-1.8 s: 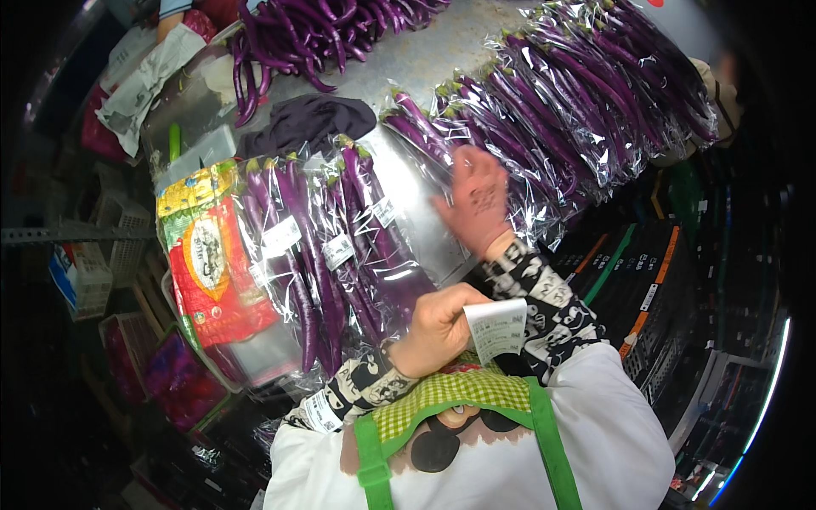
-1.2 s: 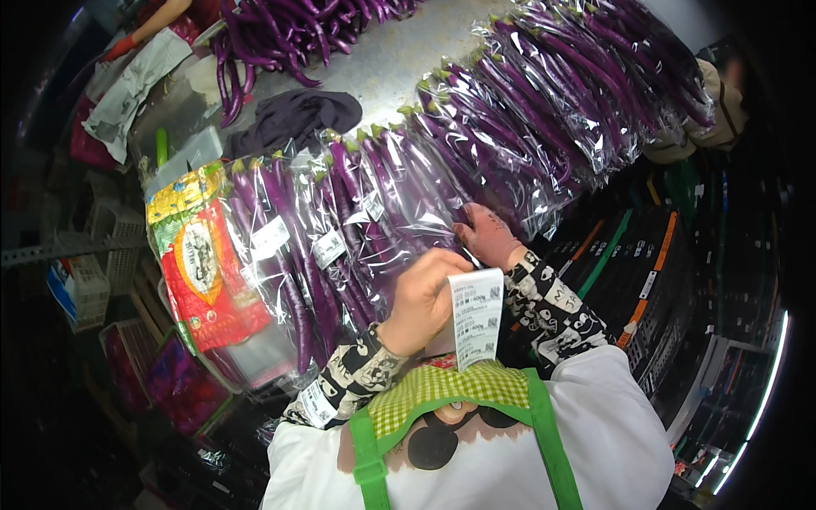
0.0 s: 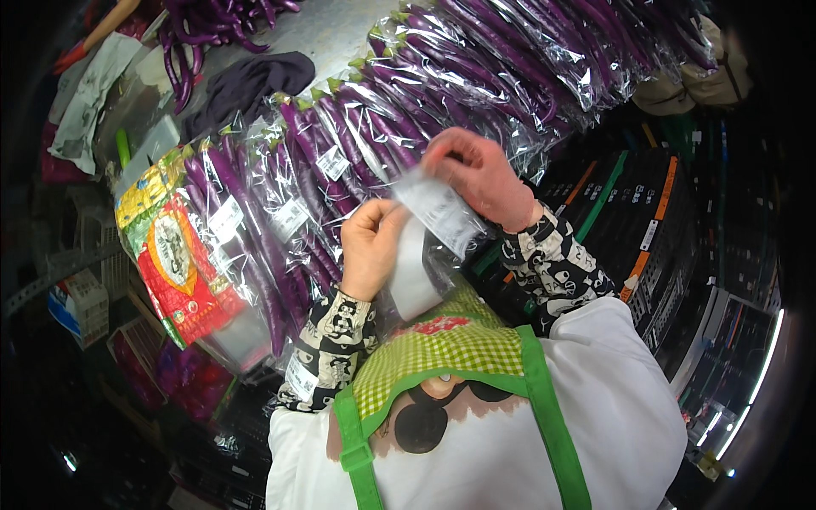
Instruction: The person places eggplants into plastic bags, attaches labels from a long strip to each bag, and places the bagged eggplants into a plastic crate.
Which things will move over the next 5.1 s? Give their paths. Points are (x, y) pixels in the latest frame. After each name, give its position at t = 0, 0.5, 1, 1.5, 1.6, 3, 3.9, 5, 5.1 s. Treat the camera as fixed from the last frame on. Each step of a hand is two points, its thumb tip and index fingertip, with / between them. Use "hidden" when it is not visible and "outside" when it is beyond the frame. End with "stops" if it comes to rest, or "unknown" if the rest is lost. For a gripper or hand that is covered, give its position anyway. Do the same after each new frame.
long white label strip: (427, 242) (404, 243) (426, 243) (494, 368) (502, 383) (430, 248) (442, 277) (512, 391) (513, 398)
clear bag of eggplants: (398, 156) (398, 156) (389, 161) (342, 181) (298, 209) (335, 205) stops
clear bag of eggplants: hidden hidden hidden hidden hidden (441, 137) (441, 137) (443, 118) (406, 124)
white printed label: (423, 195) (385, 146) (389, 137) (337, 87) (291, 119) (311, 157) stops
white printed label: hidden hidden hidden hidden hidden (424, 229) (454, 145) (423, 81) (377, 68)
left hand: (406, 213)/(411, 214) (398, 222)/(389, 219) (414, 238)/(409, 228) (472, 352)/(485, 346) (479, 363)/(493, 358) (410, 220)/(411, 220) (459, 257)/(437, 255) (483, 348)/(504, 343) (485, 357)/(507, 355)
right hand: (438, 158)/(434, 154) (387, 129)/(395, 127) (390, 150)/(417, 132) (346, 91)/(369, 100) (298, 127)/(319, 131) (439, 225)/(425, 195) (461, 130)/(463, 134) (442, 93)/(440, 93) (418, 97)/(393, 82)

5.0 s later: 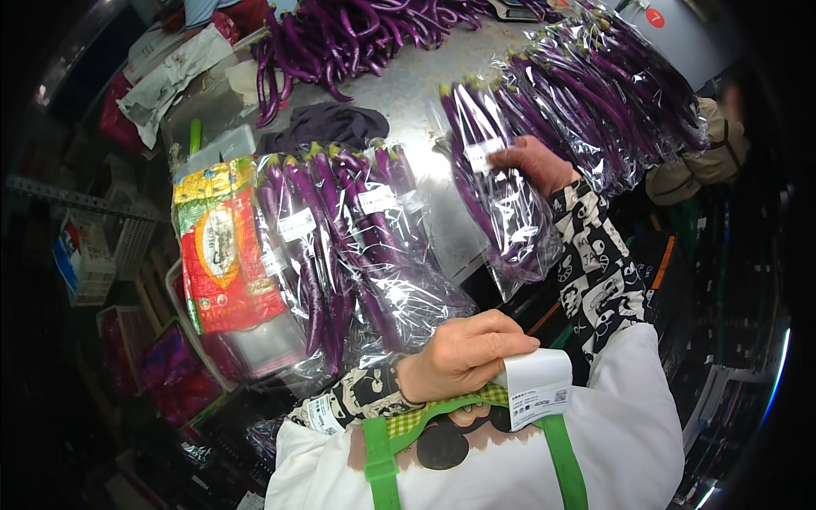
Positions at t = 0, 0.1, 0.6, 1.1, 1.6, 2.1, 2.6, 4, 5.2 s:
long white label strip: (535, 386) (536, 392) (519, 368) (511, 280) (518, 306) (531, 328) (545, 327) (494, 271) (527, 308)
clear bag of eggplants: (495, 185) (476, 179) (347, 246) stops
clear bag of eggplants: hidden hidden (505, 175) (501, 175) (503, 177) (496, 175) (493, 186) (487, 200) (487, 200)
white printed label: (485, 154) (463, 135) (330, 201) stops
white printed label: (539, 403) (533, 411) (524, 379) (532, 358) (539, 341) (544, 326) (558, 325) (507, 279) (459, 191)
left hand: (512, 351)/(532, 341) (514, 358)/(534, 349) (520, 344)/(506, 329) (515, 305)/(513, 289) (515, 326)/(504, 319) (517, 334)/(514, 328) (536, 334)/(529, 329) (483, 262)/(488, 251) (521, 298)/(514, 299)
right hand: (493, 168)/(491, 169) (480, 165)/(463, 151) (441, 193)/(455, 171) (502, 207)/(507, 195) (519, 208)/(514, 188) (503, 199)/(501, 192) (510, 187)/(517, 179) (519, 265)/(503, 230) (458, 188)/(467, 182)

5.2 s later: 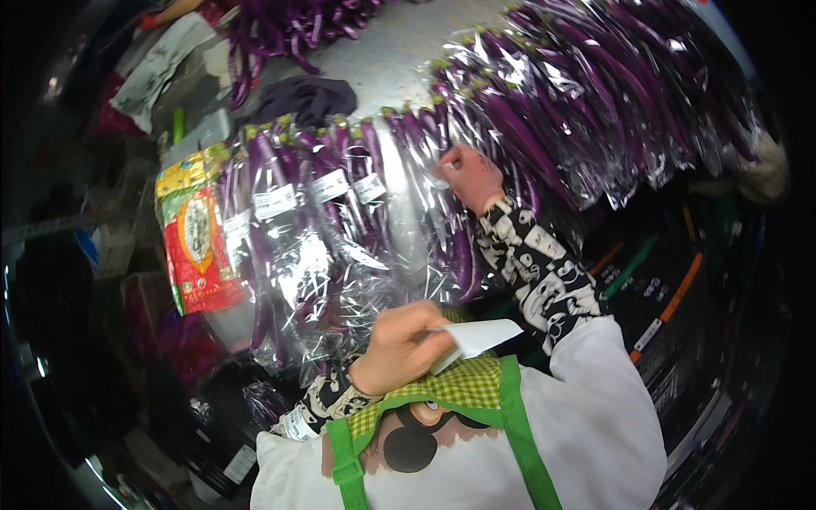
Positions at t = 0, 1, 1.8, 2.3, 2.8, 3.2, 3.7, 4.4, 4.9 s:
long white label strip: (474, 339) (326, 398) (222, 456) (205, 409) (205, 403) (205, 403) (205, 403) hidden hidden
clear bag of eggplants: (436, 204) (453, 202) (350, 371) (293, 402) (361, 307) (269, 375) (273, 381) (437, 295) (399, 251)
clear bag of eggplants: (247, 259) (247, 259) (247, 259) (247, 259) (247, 259) (247, 259) (247, 259) (280, 236) (278, 256)
white printed label: (440, 175) hidden (425, 208) (344, 293) (404, 236) (308, 337) (342, 250) (501, 187) (436, 156)
left hand: (460, 333)/(452, 331) (324, 424)/(330, 402) (197, 489)/(195, 491) (217, 421)/(209, 415) (249, 416)/(251, 419) (227, 396)/(228, 398) (201, 380)/(200, 379) (269, 208)/(261, 217) (263, 220)/(264, 220)
right hand: (438, 171)/(452, 164) (463, 137)/(451, 126) (447, 181)/(369, 142) (272, 283)/(266, 179) (370, 233)/(378, 158) (273, 323)/(301, 300) (312, 238)/(325, 209) (497, 158)/(488, 162) (425, 145)/(417, 139)

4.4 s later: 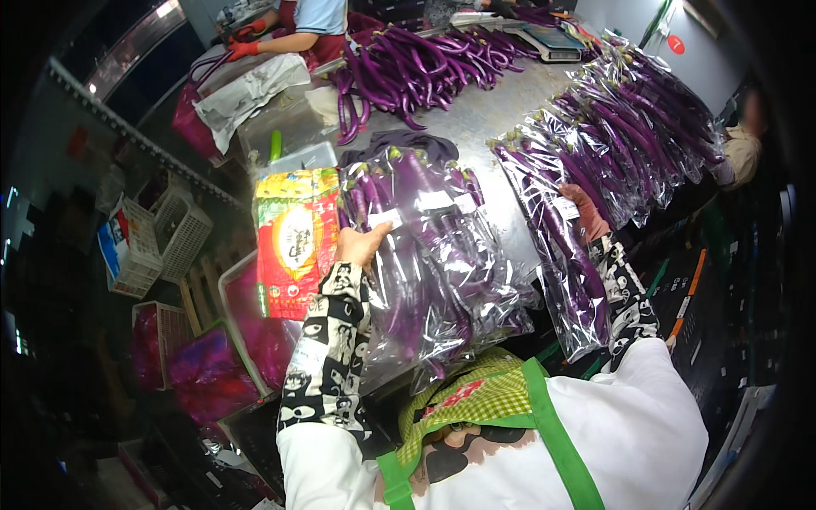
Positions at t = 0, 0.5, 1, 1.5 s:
clear bag of eggplants: (437, 249) (437, 249) (438, 261) (459, 257)
clear bag of eggplants: (558, 249) (521, 236) (497, 257) (498, 267)
clear bag of eggplants: (389, 255) (391, 269) (408, 248) (441, 249)
white printed label: (565, 208) (519, 192) (494, 229) hidden
left hand: (386, 227)/(369, 238) (385, 233)/(378, 239) (390, 207)/(398, 207) (433, 196)/(426, 211)
right hand: (561, 187)/(555, 192) (512, 184)/(505, 181) (492, 214)/(482, 224) (483, 237)/(461, 228)

